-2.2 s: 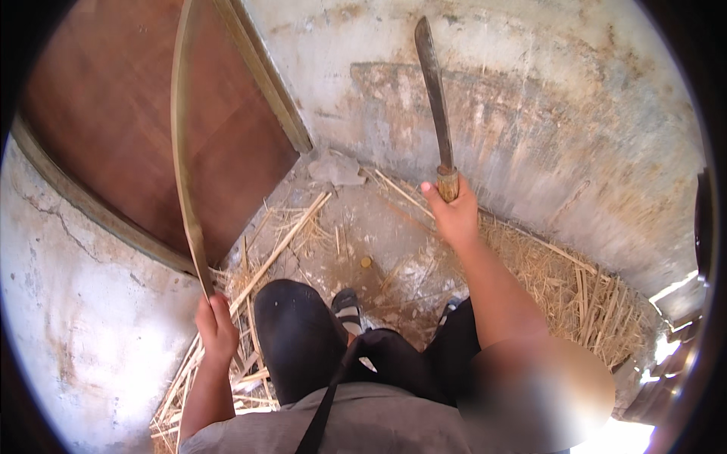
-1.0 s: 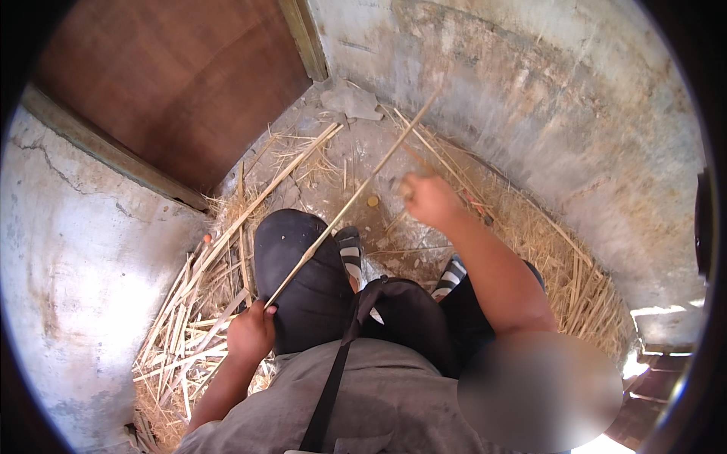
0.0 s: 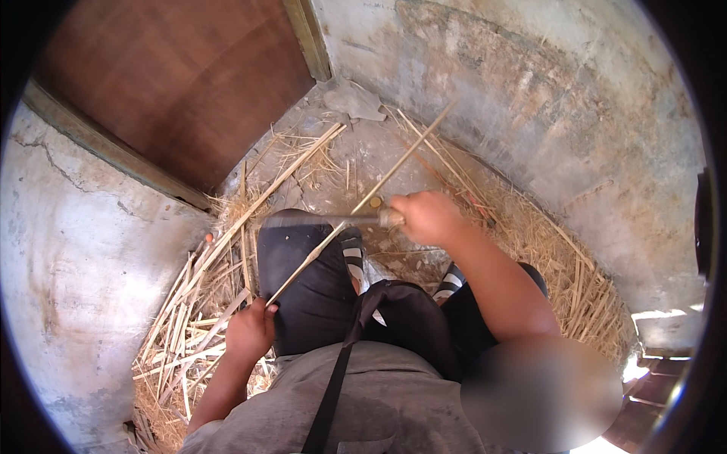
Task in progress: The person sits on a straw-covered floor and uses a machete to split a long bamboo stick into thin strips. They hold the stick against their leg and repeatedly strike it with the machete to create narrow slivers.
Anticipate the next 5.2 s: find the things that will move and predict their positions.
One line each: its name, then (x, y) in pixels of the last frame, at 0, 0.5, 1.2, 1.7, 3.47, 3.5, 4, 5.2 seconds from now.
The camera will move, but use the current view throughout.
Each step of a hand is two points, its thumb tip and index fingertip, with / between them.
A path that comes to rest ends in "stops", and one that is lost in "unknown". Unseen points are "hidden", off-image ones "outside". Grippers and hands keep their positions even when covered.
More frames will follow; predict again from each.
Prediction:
long bamboo strip: (343, 224) (341, 211) (347, 221) (340, 207) (349, 217) (348, 219) (344, 203) (334, 210)
machete with wooden handle: (338, 220) (361, 186) (338, 223) (394, 162) (422, 150) (422, 152) (351, 185) (371, 181)
left hand: (273, 306)/(263, 313) (275, 304)/(266, 306) (272, 303)/(263, 306) (275, 296)/(265, 302) (270, 298)/(260, 298) (270, 298)/(259, 297) (275, 292)/(261, 301) (259, 295)/(249, 308)
right hand: (409, 216)/(404, 204) (416, 212)/(412, 201) (410, 215)/(406, 205) (433, 192)/(431, 180) (446, 186)/(443, 177) (446, 185)/(443, 177) (418, 203)/(416, 192) (419, 205)/(414, 191)

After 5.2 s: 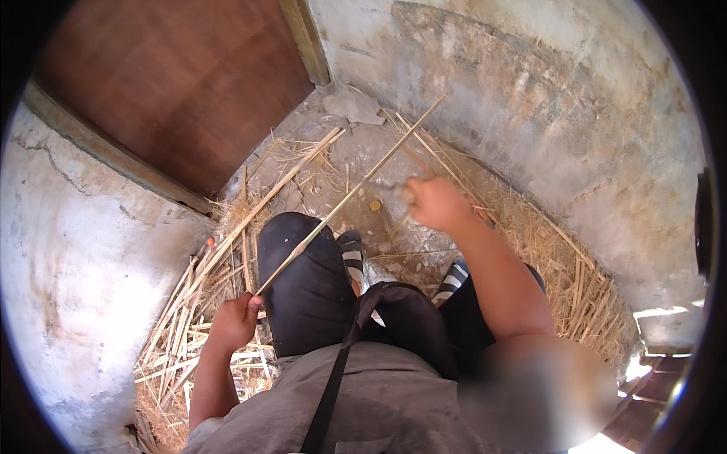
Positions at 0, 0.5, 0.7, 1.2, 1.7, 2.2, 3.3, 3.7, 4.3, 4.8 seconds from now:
machete with wooden handle: (369, 185) (338, 216) (379, 164) (419, 154) (367, 176) (381, 167) (381, 184) (349, 207) (386, 166) (388, 173)
right hand: (417, 207)/(411, 194) (407, 208)/(403, 199) (427, 191)/(424, 180) (445, 182)/(443, 170) (420, 207)/(416, 190) (419, 195)/(426, 186) (417, 213)/(414, 203) (412, 213)/(411, 198) (416, 198)/(420, 186) (421, 201)/(421, 190)

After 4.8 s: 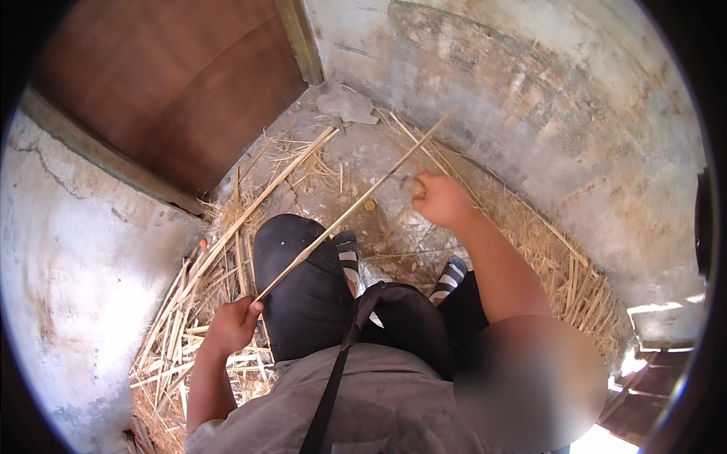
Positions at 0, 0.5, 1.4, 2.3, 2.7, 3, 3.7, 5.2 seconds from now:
long bamboo strip: (335, 222) (338, 223) (341, 218) (340, 215) (342, 216) (325, 206) (333, 205) (330, 215)
machete with wooden handle: (384, 174) (340, 204) (361, 199) (370, 188) (344, 212) (378, 173) (379, 172) (381, 178)
right hand: (417, 202)/(416, 190) (404, 219)/(404, 206) (410, 217)/(408, 195) (412, 210)/(414, 200) (403, 219)/(408, 205) (412, 201)/(415, 188) (419, 202)/(418, 191) (418, 209)/(419, 197)

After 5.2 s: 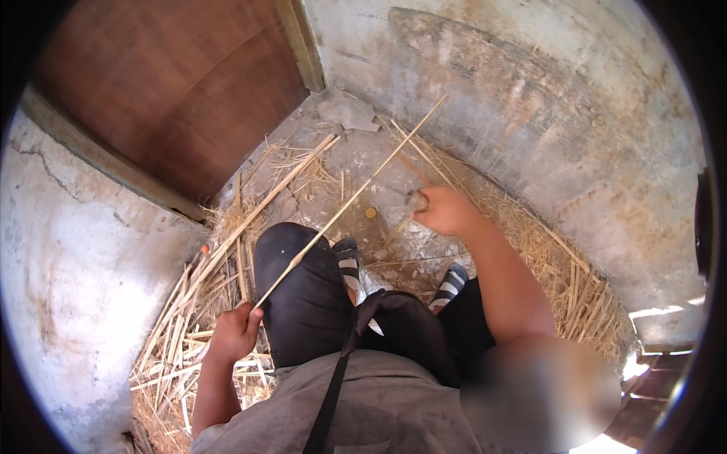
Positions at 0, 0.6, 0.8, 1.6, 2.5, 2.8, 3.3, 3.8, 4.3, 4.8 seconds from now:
long bamboo strip: (329, 224) (334, 222) (333, 223) (332, 231) (334, 231) (336, 231) (339, 231) (336, 226) (340, 233) (341, 233)
machete with wooden handle: (381, 186) (343, 222) (411, 156) (391, 188) (391, 190) (385, 189) (357, 205) (348, 212) (380, 200) (409, 181)
right hand: (417, 216)/(418, 205) (410, 218)/(408, 203) (437, 190)/(437, 179) (422, 216)/(420, 203) (417, 218)/(422, 203) (422, 215)/(419, 199) (419, 220)/(422, 206) (412, 224)/(412, 204) (420, 221)/(423, 203) (430, 213)/(432, 197)

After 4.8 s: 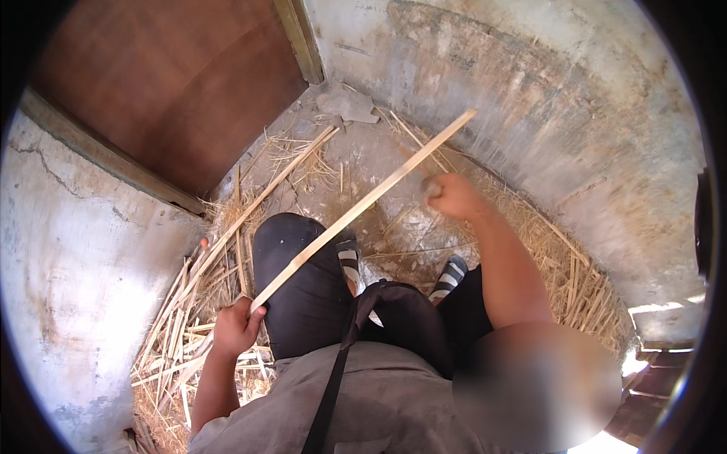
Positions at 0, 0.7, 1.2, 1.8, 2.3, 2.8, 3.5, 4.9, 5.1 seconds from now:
long bamboo strip: (340, 225) (338, 234) (334, 226) (329, 225) (330, 222) (326, 222) (332, 225) (318, 213) (326, 220)
machete with wooden handle: (407, 173) (422, 134) (443, 100) (370, 177) (389, 161) (386, 161) (346, 210) (372, 167) (379, 173)
left hand: (264, 312)/(247, 321) (252, 313)/(236, 318) (258, 305)/(251, 286) (265, 294)/(257, 307) (266, 292)/(259, 306) (264, 291)/(257, 305) (263, 291)/(256, 306) (266, 292)/(259, 303) (267, 290)/(256, 300)
right hand: (429, 204)/(430, 188) (439, 182)/(446, 174) (431, 166)/(436, 164) (410, 202)/(411, 187) (418, 202)/(420, 187) (421, 197)/(421, 186) (409, 222)/(408, 203) (414, 205)/(413, 190) (416, 207)/(414, 193)

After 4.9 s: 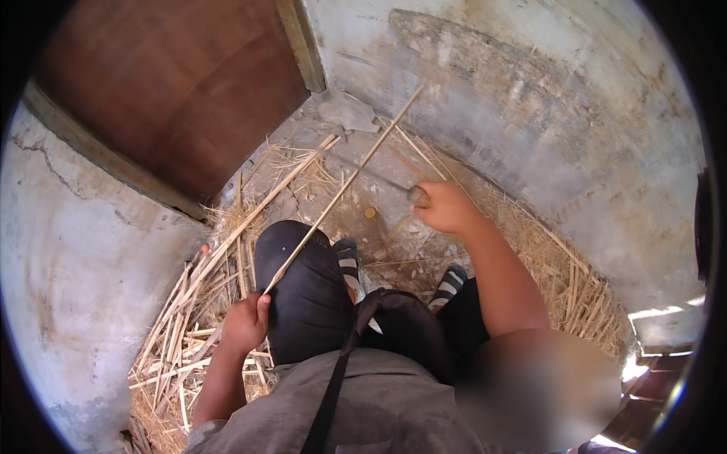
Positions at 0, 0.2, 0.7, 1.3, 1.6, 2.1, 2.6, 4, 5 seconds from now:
long bamboo strip: (320, 220) (329, 227) (329, 228) (328, 223) (331, 231) (332, 230) (332, 227) (326, 220) hidden
machete with wooden handle: (375, 176) (381, 182) (415, 163) (369, 191) (395, 173) (414, 164) (413, 170) (433, 160) (438, 155)
left hand: (268, 297)/(260, 308) (269, 295)/(257, 304) (268, 293)/(257, 304) (270, 294)/(258, 304) (271, 295)/(257, 304) (271, 292)/(256, 304) (272, 293)/(256, 302) (256, 300)/(247, 316) unknown
right hand: (415, 215)/(415, 199) (417, 216)/(416, 203) (432, 197)/(433, 185) (409, 220)/(409, 206) (426, 207)/(427, 193) (431, 200)/(432, 187) (430, 203)/(432, 191) (444, 187)/(448, 175) (442, 187)/(451, 181)

